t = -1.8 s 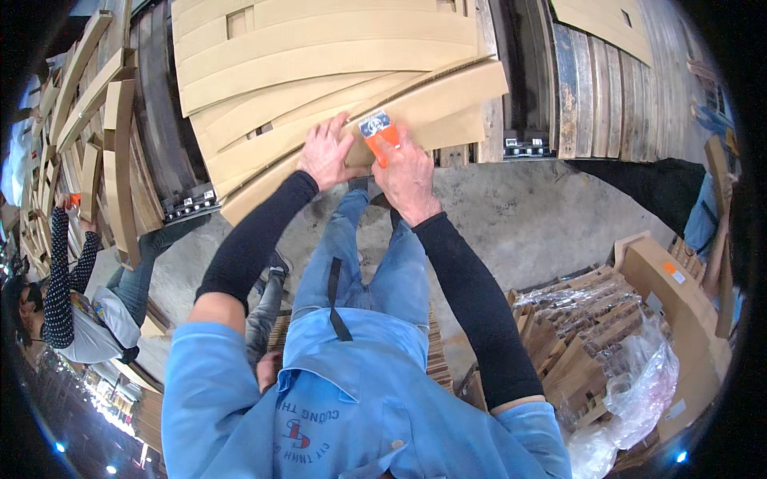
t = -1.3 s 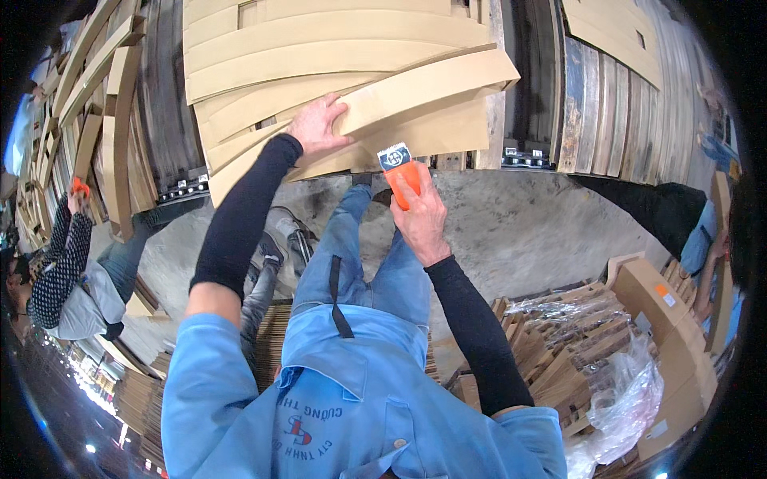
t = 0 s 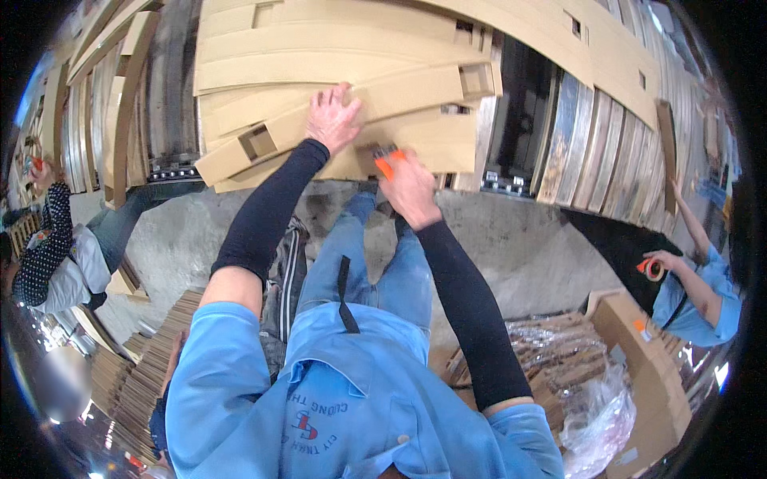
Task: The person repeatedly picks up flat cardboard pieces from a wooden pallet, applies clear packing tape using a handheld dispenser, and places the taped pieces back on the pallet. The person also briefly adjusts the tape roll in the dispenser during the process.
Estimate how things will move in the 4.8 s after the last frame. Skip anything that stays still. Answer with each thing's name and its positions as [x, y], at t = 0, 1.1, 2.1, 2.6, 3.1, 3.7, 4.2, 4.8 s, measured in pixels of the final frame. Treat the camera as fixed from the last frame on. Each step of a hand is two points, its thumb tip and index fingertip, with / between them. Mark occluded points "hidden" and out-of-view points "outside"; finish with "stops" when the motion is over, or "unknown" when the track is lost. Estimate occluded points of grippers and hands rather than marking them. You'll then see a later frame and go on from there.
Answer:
orange tape dispenser with tape roll: [387, 162] [503, 239] [502, 317] [495, 343] [522, 306] [562, 308] [612, 269] [611, 205]
cardboard piece with square cutouts: [348, 110] [37, 115] hidden hidden hidden hidden hidden hidden
cardboard piece with square cutouts: [521, 24] [521, 24] [521, 24] outside outside [639, 144] [603, 193] [608, 188]
left hand: [358, 130]/[355, 107] [78, 93]/[73, 83] [462, 43]/[450, 29] [453, 31]/[459, 19] [424, 13]/[424, 10] [604, 187]/[612, 184] [607, 229]/[605, 227] [593, 193]/[586, 175]
right hand: [389, 176]/[387, 167] [504, 237]/[509, 220] [509, 319]/[509, 314] [500, 345]/[501, 341] [527, 310]/[533, 301] [566, 316]/[564, 302] [611, 278]/[614, 262] [611, 214]/[611, 198]

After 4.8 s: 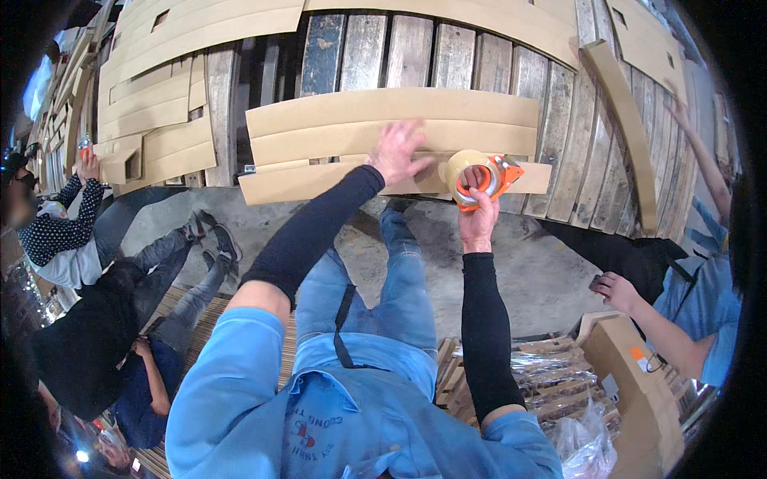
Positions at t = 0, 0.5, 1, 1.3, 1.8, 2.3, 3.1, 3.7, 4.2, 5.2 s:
orange tape dispenser with tape roll: [479, 177] [476, 167] [505, 220] [493, 192] [475, 156] [474, 142] [431, 121] [471, 160] [462, 155] [468, 156]
cardboard piece with square cutouts: [395, 141] [436, 166] [439, 183] [441, 184] [425, 181] [423, 159] [423, 141] [423, 152] [453, 174] [434, 163]
left hand: [430, 162]/[418, 139] [392, 179]/[382, 137] [396, 215]/[386, 184] [397, 212]/[391, 181] [413, 201]/[406, 173] [431, 166]/[429, 154] [428, 156]/[416, 134] [435, 152]/[449, 136] [453, 175]/[435, 153] [421, 153]/[409, 146]
right hand: [473, 191]/[485, 167] [468, 182]/[478, 161] [495, 230]/[509, 210] [489, 208]/[503, 175] [475, 173]/[479, 135] [478, 148]/[488, 116] [437, 133]/[435, 113] [474, 183]/[471, 156] [469, 176]/[464, 152] [480, 180]/[471, 157]

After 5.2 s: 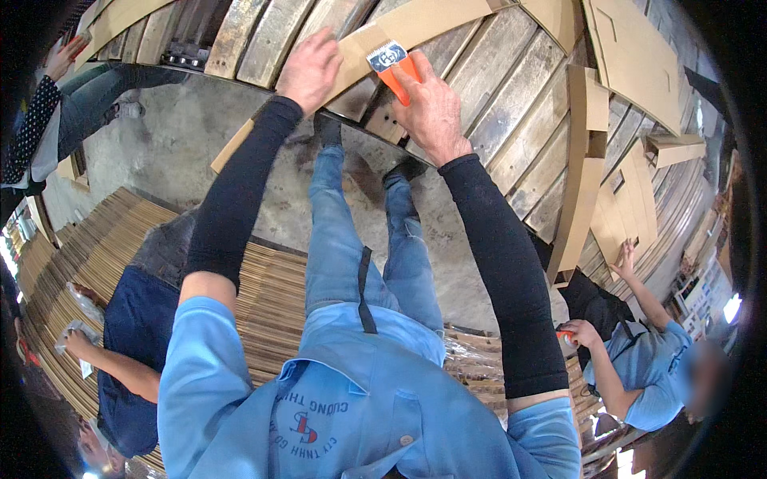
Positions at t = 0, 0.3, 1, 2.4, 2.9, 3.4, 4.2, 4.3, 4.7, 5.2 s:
orange tape dispenser with tape roll: [394, 69] [407, 96] [405, 108] [501, 296] [525, 280] [520, 301] [537, 303] [536, 317] [544, 307] [564, 313]
cardboard piece with square cutouts: [345, 62] [349, 68] [362, 57] [516, 160] [482, 104] stops
cardboard piece with square cutouts: [635, 60] [635, 60] [635, 60] [635, 60] [635, 60] [634, 75] [639, 272] [612, 282] [561, 249] [566, 229]
left hand: [343, 59]/[334, 50] [363, 65]/[358, 55] [382, 69]/[370, 46] [456, 132]/[463, 129] [561, 78]/[564, 60] [583, 87]/[588, 57] [586, 277]/[578, 255] [552, 274]/[541, 256] [495, 254]/[498, 230] [527, 252]/[524, 245]
right hand: [401, 102]/[397, 71] [408, 128]/[406, 94] [408, 124]/[411, 108] [504, 300]/[508, 290] [529, 287]/[535, 274] [524, 306]/[529, 294] [543, 307]/[541, 295] [544, 312]/[540, 300] [545, 313]/[544, 301] [565, 314]/[565, 304]

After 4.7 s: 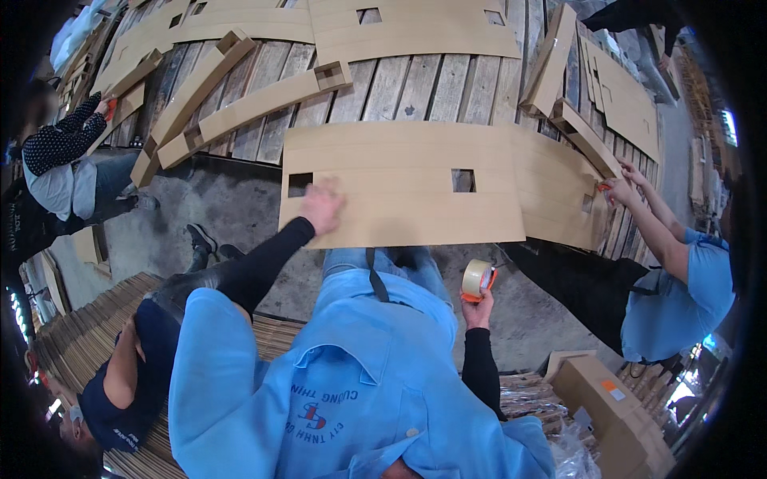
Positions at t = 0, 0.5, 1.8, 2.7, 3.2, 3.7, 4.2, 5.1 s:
orange tape dispenser with tape roll: [478, 281] [495, 273] [435, 194] [485, 203] [465, 147] [466, 160] [432, 144] [436, 167]
cardboard piece with square cutouts: [401, 183] [407, 165] [428, 154] [423, 168] [411, 168] [413, 163] [410, 164] [424, 167]
left hand: [343, 221]/[338, 199] [391, 213]/[386, 208] [410, 181]/[403, 163] [416, 188]/[414, 164] [419, 182]/[415, 173] [418, 181]/[412, 174] [417, 175]/[409, 157] [418, 176]/[422, 153]
right hand: [480, 287]/[478, 276] [498, 274]/[490, 261] [429, 190]/[443, 189] [479, 199]/[484, 193] [461, 145]/[463, 139] [466, 168]/[481, 147] [435, 158]/[434, 147] [439, 188]/[436, 170]

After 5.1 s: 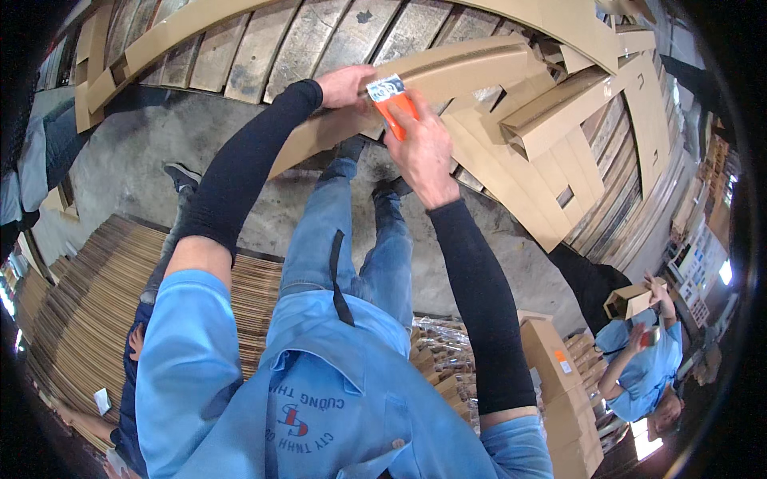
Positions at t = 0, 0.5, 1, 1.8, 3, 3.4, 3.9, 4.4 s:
orange tape dispenser with tape roll: [393, 103] [389, 90] [409, 93] [402, 118] [473, 317] [486, 315] [544, 284] [558, 286]
cardboard piece with square cutouts: [383, 96] [362, 97] [366, 89] [370, 79] [570, 94] [477, 61] [430, 46] [430, 46]
left hand: [369, 109]/[381, 78] [367, 118]/[357, 94] [367, 83]/[357, 70] [406, 86]/[393, 63] [516, 140]/[531, 118] [337, 94]/[347, 67] [463, 192]/[482, 177] [490, 213]/[500, 207]
right hand: [393, 134]/[391, 107] [390, 110]/[387, 91] [414, 122]/[409, 97] [410, 124]/[410, 120] [479, 314]/[483, 309] [492, 308]/[494, 304] [548, 292]/[545, 279] [556, 297]/[555, 280]

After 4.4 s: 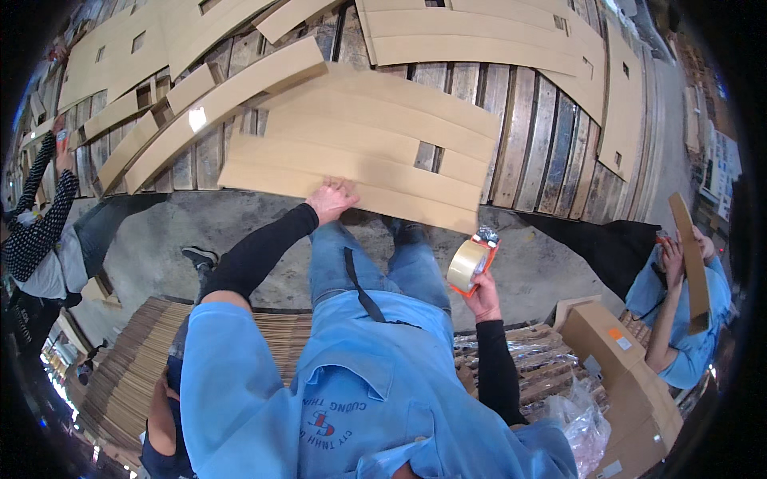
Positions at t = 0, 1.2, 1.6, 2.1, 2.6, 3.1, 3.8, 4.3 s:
orange tape dispenser with tape roll: [472, 262] [447, 176] [449, 177] [454, 168] [472, 191] [487, 178] [442, 143] [472, 176]
cardboard piece with square cutouts: [218, 105] [300, 151] [239, 101] stops
cardboard piece with square cutouts: [360, 146] [428, 148] [428, 148] [426, 159] [431, 169] [424, 142] [424, 153] [428, 155]
left hand: [340, 209]/[353, 199] [397, 154]/[392, 162] [319, 113]/[307, 102] [426, 146]/[403, 120] [421, 193]/[416, 172] [427, 171]/[418, 167] [438, 172]/[430, 166] [440, 165]/[444, 153]
right hand: [472, 277]/[466, 256] [449, 177]/[456, 163] [453, 177]/[457, 166] [455, 168]/[457, 158] [474, 198]/[475, 182] [495, 187]/[506, 164] [452, 152]/[449, 142] [475, 195]/[473, 174]

